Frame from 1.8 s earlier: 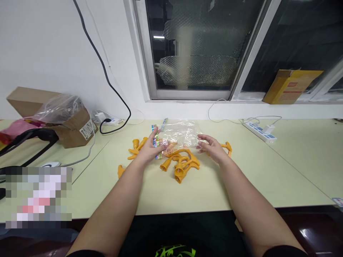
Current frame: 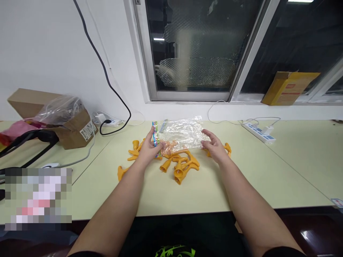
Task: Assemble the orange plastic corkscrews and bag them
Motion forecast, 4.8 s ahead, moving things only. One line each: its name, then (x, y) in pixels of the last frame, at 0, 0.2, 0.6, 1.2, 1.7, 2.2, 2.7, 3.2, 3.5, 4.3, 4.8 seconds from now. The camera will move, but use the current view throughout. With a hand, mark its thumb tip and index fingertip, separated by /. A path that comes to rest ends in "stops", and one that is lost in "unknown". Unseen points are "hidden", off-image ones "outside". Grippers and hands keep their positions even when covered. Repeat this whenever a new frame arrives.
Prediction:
clear plastic bag with blue header: (178, 137) (172, 131) (153, 125) (182, 115) (178, 126) stops
orange T-handle corkscrew: (189, 164) (189, 164) (189, 164) (189, 164) (189, 164) (189, 164) (189, 164) (188, 161) (194, 154) (201, 143) (188, 150)
left hand: (166, 142)/(153, 126) (162, 138)/(147, 127) (158, 140)/(149, 123) (171, 117)/(170, 106) (167, 128)/(164, 122) (174, 136)/(170, 125) (171, 134)/(166, 124) (184, 152)/(185, 147) (187, 173)/(189, 166) (179, 161)/(180, 161) (180, 156)/(183, 153)
right hand: (202, 141)/(203, 130) (201, 141)/(203, 131) (196, 147)/(195, 145) (191, 157)/(189, 154) (190, 159)/(187, 157) (190, 161)/(186, 155) (189, 163)/(186, 156) (194, 164)/(189, 160) (199, 155)/(193, 149) (204, 140)/(205, 134) (192, 148)/(190, 146)

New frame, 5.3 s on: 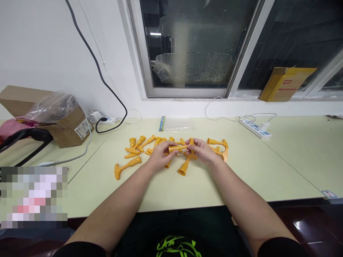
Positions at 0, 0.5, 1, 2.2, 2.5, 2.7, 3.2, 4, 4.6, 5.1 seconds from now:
right hand: (188, 146)/(187, 144) (185, 148)/(185, 147) (183, 151)/(182, 149) (186, 148)/(185, 148) (185, 147)/(186, 148) (184, 147)/(185, 143) (191, 144)/(187, 140) (185, 146)/(191, 154) (190, 141)/(185, 143) (185, 145)/(187, 149)

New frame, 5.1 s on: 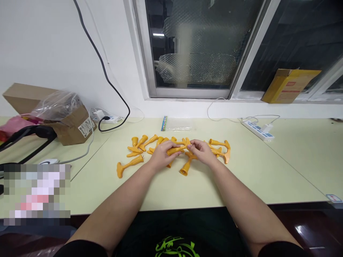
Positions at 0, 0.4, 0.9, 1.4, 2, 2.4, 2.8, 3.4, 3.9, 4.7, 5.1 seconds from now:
orange T-handle corkscrew: (181, 148) (179, 150) (181, 152) (181, 153) (181, 153) (181, 153) (195, 145) (183, 145) (179, 143) (172, 144) (175, 143)
left hand: (181, 153)/(181, 148) (181, 154)/(181, 149) (180, 153)/(180, 148) (171, 142)/(173, 145) (174, 143)/(170, 144) (172, 143)/(169, 149) (171, 143)/(170, 143) (179, 150)/(180, 146) (174, 142)/(175, 139) (167, 139)/(165, 145) (174, 150)/(174, 136)
right hand: (187, 145)/(189, 149) (188, 145)/(188, 145) (195, 139)/(194, 137) (199, 136)/(198, 138) (189, 147)/(189, 146) (184, 157)/(178, 152) (190, 143)/(191, 143) (190, 141)/(191, 144) (187, 148)/(188, 144) (189, 149)/(188, 151) (189, 144)/(192, 143)

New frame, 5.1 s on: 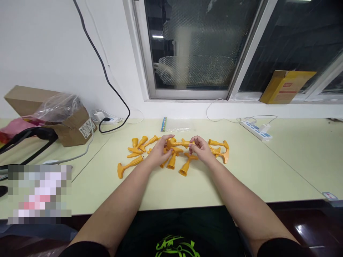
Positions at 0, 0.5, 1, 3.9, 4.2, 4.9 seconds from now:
orange T-handle corkscrew: (174, 143) (176, 145) (156, 133) (107, 159) stops
orange T-handle corkscrew: (126, 166) (126, 166) (126, 166) (137, 166) (142, 155) (175, 144)
orange cone-shaped corkscrew sleeve: hidden hidden (196, 139) (245, 160) stops
left hand: (173, 150)/(174, 137) (174, 148)/(176, 144) (160, 134)/(157, 135) (142, 169)/(145, 162) (148, 160)/(148, 151) (185, 150)/(182, 139)
right hand: (188, 144)/(191, 143) (190, 142)/(192, 143) (193, 142)/(198, 138) unknown

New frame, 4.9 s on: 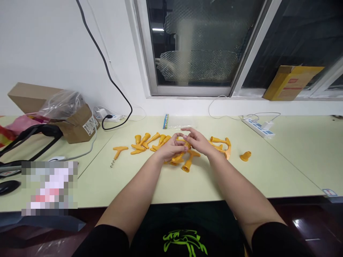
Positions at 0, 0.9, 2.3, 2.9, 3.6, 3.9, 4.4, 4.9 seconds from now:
orange T-handle corkscrew: (179, 141) (177, 142) (153, 131) (121, 158) (118, 157) (114, 157) stops
orange T-handle corkscrew: (226, 151) (226, 151) (226, 151) (226, 151) (226, 151) (216, 150) (206, 135) (199, 139)
orange T-handle corkscrew: (143, 141) (143, 141) (143, 141) (143, 141) (143, 141) (143, 142) (150, 128) (154, 139)
orange cone-shaped corkscrew sleeve: hidden (192, 142) (205, 134) (239, 151) stops
left hand: (188, 148)/(185, 136) (180, 143)/(178, 142) (152, 127)/(152, 130) (125, 161)/(124, 155) (126, 157)/(124, 152) (142, 151)/(145, 146) (145, 130)/(144, 127) (171, 138)/(170, 135)
right hand: (184, 139)/(182, 134) (192, 138)/(195, 140) (202, 134)/(202, 127) (239, 147)/(240, 146) (222, 152)/(219, 148) (212, 150)/(208, 145) (212, 126)/(215, 130) (206, 134)/(209, 138)

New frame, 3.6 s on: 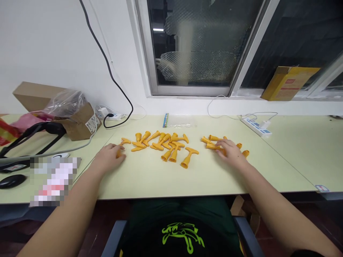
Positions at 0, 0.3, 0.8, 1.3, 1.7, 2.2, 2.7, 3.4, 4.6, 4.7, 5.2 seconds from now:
orange T-handle corkscrew: (220, 149) (213, 146) (203, 132) (197, 137) (188, 141) (182, 144) (180, 140) (125, 161) (122, 153) stops
orange T-handle corkscrew: (143, 139) (143, 139) (150, 126) (153, 136) stops
orange T-handle corkscrew: (190, 154) (190, 154) (190, 154) (190, 154) (190, 154) (190, 154) (190, 154) (190, 154) (201, 150) (197, 149) (183, 145)
orange cone-shaped corkscrew sleeve: hidden hidden hidden hidden hidden (194, 144) (193, 141) (235, 156) (234, 159) stops
left hand: (126, 154)/(124, 149) (142, 148)/(144, 143) (145, 127)/(144, 125) (170, 136)/(169, 133) (175, 145)/(179, 134) (177, 140)/(177, 134) (177, 141)/(173, 145) (126, 164)/(122, 163) (148, 161)/(154, 155) (160, 160)/(168, 154) (180, 147)/(183, 142)
right hand: (219, 150)/(216, 146) (210, 148)/(206, 143) (210, 124)/(212, 128) (204, 132)/(207, 137) (196, 141)/(199, 142) (192, 147)/(194, 145) (194, 145)/(196, 144) (230, 158)/(233, 153) (204, 158)/(203, 154) (205, 157)/(203, 152) (195, 146)/(191, 146)

